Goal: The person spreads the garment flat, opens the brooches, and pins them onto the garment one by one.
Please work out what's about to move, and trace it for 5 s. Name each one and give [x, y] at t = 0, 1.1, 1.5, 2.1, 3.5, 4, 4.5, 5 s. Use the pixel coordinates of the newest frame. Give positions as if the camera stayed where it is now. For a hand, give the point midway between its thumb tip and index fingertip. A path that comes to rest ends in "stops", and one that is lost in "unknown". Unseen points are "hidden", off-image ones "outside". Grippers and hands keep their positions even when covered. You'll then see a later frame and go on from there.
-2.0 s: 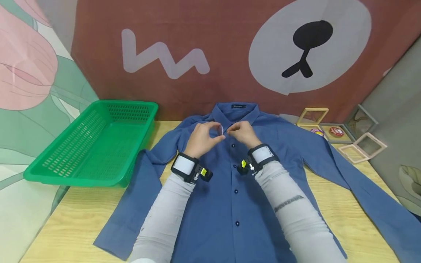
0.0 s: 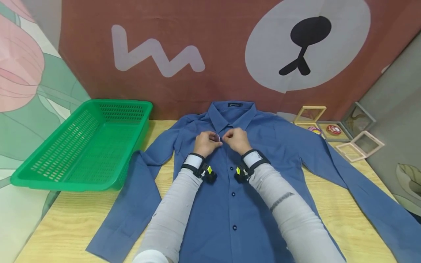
left hand: [221, 139] [219, 139] [218, 139] [218, 139] [222, 144] [220, 144] [211, 156] [208, 156]
right hand: [225, 138] [222, 140] [220, 139] [219, 140] [240, 134] stops

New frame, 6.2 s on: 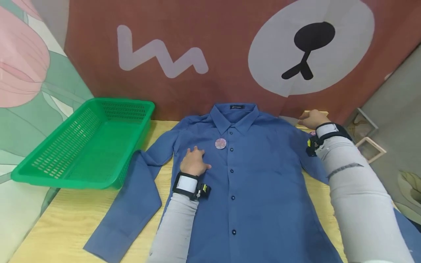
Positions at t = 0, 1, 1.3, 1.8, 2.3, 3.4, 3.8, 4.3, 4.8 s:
purple and yellow round brooch: [313, 133] hidden hidden hidden hidden [332, 112] [316, 108] [290, 107] [271, 119]

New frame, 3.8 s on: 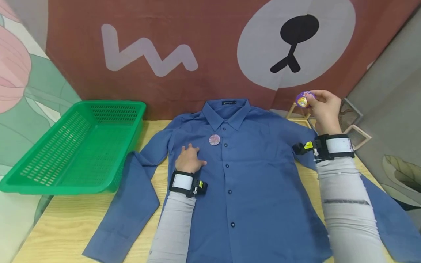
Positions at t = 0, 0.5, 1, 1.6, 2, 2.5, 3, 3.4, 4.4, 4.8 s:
purple and yellow round brooch: [305, 99] [280, 99] [262, 111] [240, 125] [235, 129] [228, 132] [226, 135] [226, 134] [219, 134] [221, 136]
left hand: [204, 155] [204, 154] [204, 152] [202, 129] [207, 122] [221, 132] [222, 133] [227, 140] [225, 144] [220, 141]
right hand: [310, 94] [286, 92] [268, 103] [244, 117] [238, 121] [232, 125] [231, 128] [230, 127] [223, 134] [223, 134]

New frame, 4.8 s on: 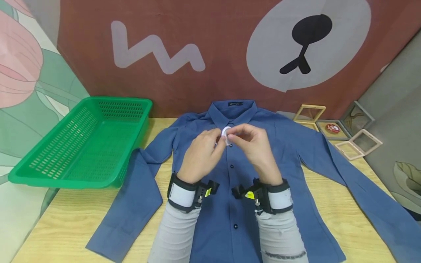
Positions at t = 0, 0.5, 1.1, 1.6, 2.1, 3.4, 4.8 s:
purple and yellow round brooch: [227, 136] [226, 139] [224, 143] [222, 142] [228, 134] [215, 132] [214, 147]
left hand: [226, 141] [222, 142] [219, 142] [219, 140] [227, 133] [220, 131] [217, 147]
right hand: [229, 134] [230, 133] [224, 140] [224, 138] [231, 131] [225, 138] [222, 146]

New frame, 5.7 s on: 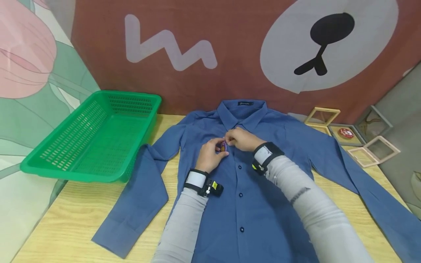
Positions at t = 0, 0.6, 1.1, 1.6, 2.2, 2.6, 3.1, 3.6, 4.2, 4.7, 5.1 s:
purple and yellow round brooch: [223, 146] [223, 146] [224, 146] [224, 146] [224, 146] [224, 145] [225, 146] [227, 150] [229, 153] [229, 148] [227, 148]
left hand: [228, 145] [229, 145] [228, 145] [228, 145] [228, 145] [228, 145] [229, 146] [233, 149] [234, 154] [233, 147] [218, 147]
right hand: [230, 144] [230, 143] [230, 144] [229, 145] [229, 147] [228, 146] [228, 147] [233, 144] [243, 144] [244, 140] [244, 140]

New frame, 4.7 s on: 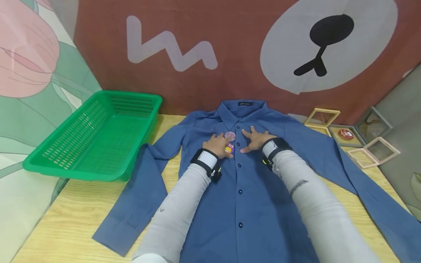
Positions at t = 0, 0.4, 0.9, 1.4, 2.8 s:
left hand: [233, 147] [218, 147] [214, 150] stops
right hand: [244, 140] [244, 140] [245, 141] [249, 140] [326, 126]

